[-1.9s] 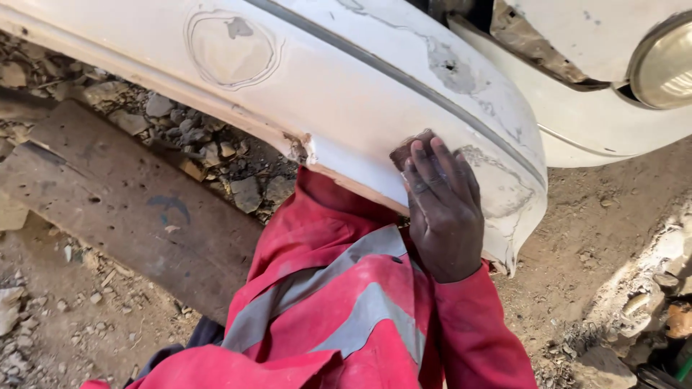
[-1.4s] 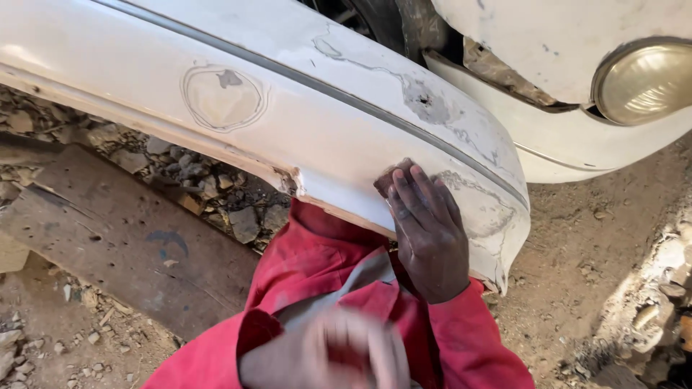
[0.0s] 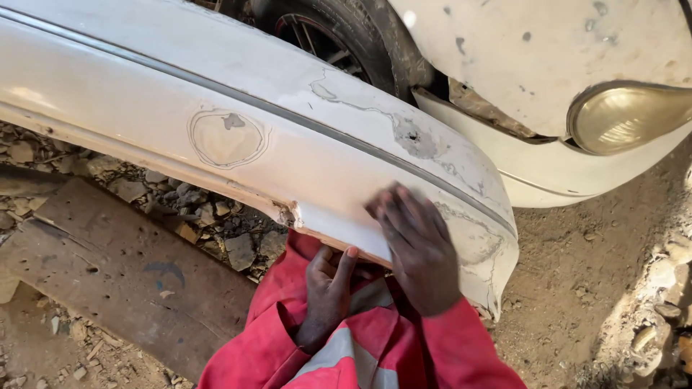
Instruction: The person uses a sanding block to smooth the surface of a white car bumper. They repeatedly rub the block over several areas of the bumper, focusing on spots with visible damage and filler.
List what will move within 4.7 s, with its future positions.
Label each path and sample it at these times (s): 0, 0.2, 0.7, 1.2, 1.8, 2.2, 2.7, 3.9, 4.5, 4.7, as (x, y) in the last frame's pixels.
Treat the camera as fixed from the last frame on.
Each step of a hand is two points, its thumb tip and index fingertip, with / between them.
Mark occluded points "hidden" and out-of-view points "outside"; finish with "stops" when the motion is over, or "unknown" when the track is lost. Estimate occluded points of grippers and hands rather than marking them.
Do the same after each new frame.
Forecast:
small brown sanding block: (386, 204) (372, 194) (361, 187) (362, 183) (350, 182) (385, 212) (388, 218) (397, 221) (399, 216) (350, 182)
left hand: (353, 248)/(344, 268) (352, 248)/(347, 266) (350, 249)/(349, 259) (352, 249)/(354, 258) (353, 249)/(353, 256) stops
right hand: (396, 227)/(376, 209) (387, 221)/(368, 203) (369, 213)/(355, 196) (362, 208)/(353, 192) (354, 210)/(345, 194) (388, 233)/(374, 218) (387, 239)/(378, 223) (395, 241)/(385, 225) (398, 236)/(386, 221) (357, 206)/(345, 194)

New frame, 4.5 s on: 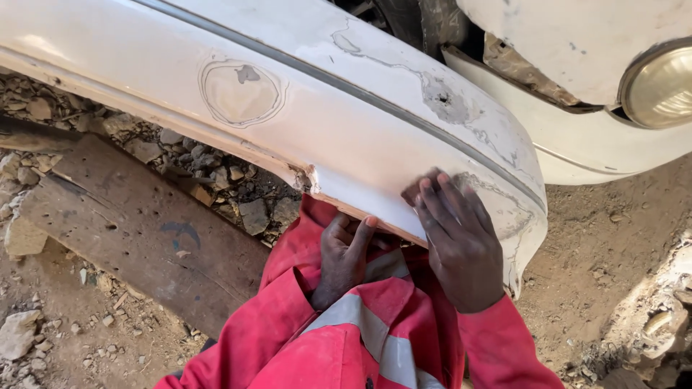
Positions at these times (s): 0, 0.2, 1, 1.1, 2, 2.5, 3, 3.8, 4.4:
small brown sanding block: (425, 190) (373, 150) (411, 178) (420, 188) (387, 151) (500, 224) (484, 238) (447, 171) (444, 182)
right hand: (423, 211)/(411, 195) (380, 177)/(368, 163) (413, 202)/(399, 185) (423, 210)/(409, 193) (390, 177)/(378, 163) (492, 250)/(502, 229) (483, 262)/(490, 239) (433, 191)/(434, 173) (434, 198)/(431, 180)

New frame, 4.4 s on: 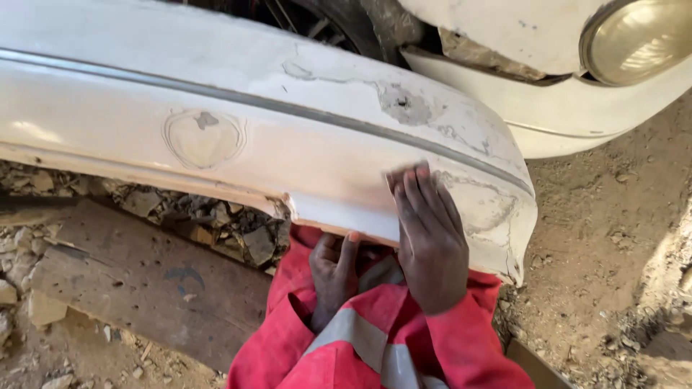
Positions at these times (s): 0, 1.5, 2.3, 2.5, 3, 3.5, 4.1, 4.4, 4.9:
small brown sanding block: (407, 182) (407, 153) (409, 151) (408, 167) (409, 177) (409, 175) (411, 145) (413, 166) (410, 169)
right hand: (400, 199)/(394, 182) (395, 176)/(395, 157) (395, 174)/(396, 155) (395, 189)/(394, 168) (395, 196)/(395, 174) (397, 198)/(396, 177) (399, 167)/(401, 147) (398, 188)/(400, 166) (392, 187)/(394, 166)

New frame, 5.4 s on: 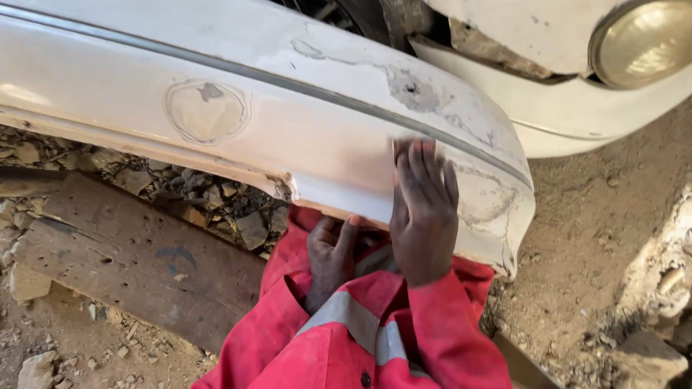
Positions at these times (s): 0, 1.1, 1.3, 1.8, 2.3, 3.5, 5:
small brown sanding block: (412, 153) (414, 135) (403, 172) (404, 168) (409, 167) (396, 160) (403, 143)
right hand: (397, 172)/(400, 151) (395, 162)/(400, 141) (386, 193)/(389, 172) (391, 187)/(392, 167) (394, 188)/(396, 167) (383, 182)/(383, 164) (396, 173)/(390, 142)

